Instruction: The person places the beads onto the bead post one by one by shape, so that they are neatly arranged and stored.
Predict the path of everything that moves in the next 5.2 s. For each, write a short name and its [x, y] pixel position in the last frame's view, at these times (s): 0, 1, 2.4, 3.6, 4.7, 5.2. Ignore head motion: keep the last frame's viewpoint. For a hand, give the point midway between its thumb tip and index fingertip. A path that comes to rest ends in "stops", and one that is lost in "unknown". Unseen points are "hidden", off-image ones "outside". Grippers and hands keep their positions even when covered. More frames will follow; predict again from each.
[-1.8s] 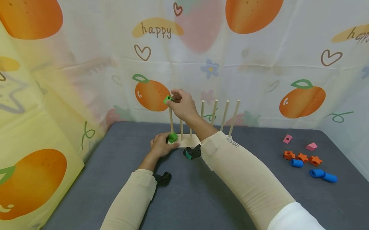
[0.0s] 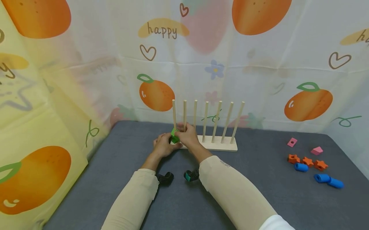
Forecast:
right hand: [173, 128] [182, 121] [267, 121] [305, 149] [290, 164] [286, 162]

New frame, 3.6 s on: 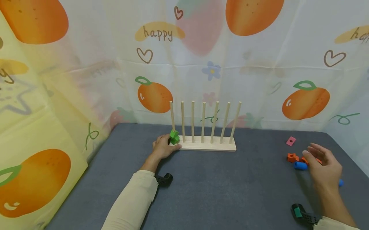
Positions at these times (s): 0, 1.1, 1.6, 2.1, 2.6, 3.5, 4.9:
blue cylinder bead: [301, 165] [297, 166] [292, 165] [295, 151] [290, 134] [249, 102] [193, 96]
right hand: [302, 147] [289, 162] [285, 161] [288, 150] [283, 132] [243, 101] [188, 97]

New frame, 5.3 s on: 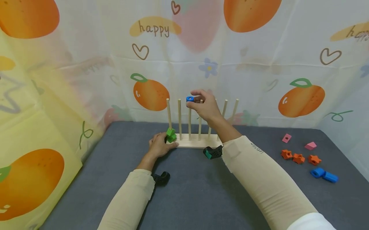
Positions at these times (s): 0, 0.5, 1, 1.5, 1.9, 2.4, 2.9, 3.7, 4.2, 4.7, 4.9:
blue cylinder bead: [190, 100] [190, 107] [190, 117] [189, 124] [190, 132] [190, 138] stops
right hand: [185, 99] [186, 104] [186, 115] [186, 121] [185, 128] [188, 128] [200, 120] [262, 118] [305, 130] [318, 149] [320, 154]

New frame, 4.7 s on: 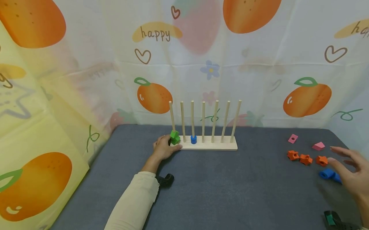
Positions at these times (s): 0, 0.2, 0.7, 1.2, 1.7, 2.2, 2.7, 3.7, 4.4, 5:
blue cylinder bead: [327, 174] [327, 174] [326, 173] [326, 168] [332, 157] [331, 149] [327, 130] [266, 100] [227, 85] [199, 92]
right hand: [325, 150] [328, 155] [320, 167] [317, 163] [326, 154] [324, 145] [321, 127] [262, 99] [222, 84] [193, 90]

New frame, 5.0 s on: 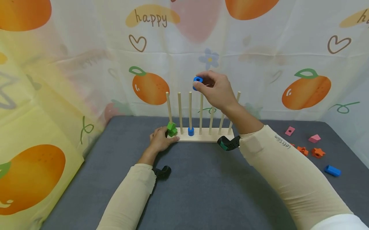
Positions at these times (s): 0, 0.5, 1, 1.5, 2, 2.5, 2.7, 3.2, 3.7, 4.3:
blue cylinder bead: [198, 83] [191, 89] [191, 98] [190, 106] [190, 115] [191, 124] [191, 127] stops
right hand: [191, 81] [185, 87] [186, 95] [186, 104] [186, 113] [186, 120] [187, 120] [196, 115] [208, 114] [233, 116]

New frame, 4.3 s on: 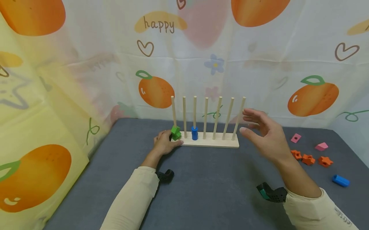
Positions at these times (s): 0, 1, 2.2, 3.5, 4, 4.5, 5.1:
blue cylinder bead: [341, 181] [341, 181] [342, 180] [322, 134] [304, 113] [266, 95] [226, 87]
right hand: [238, 120] [319, 137] [330, 169] [315, 130] [297, 111] [262, 95] [222, 86]

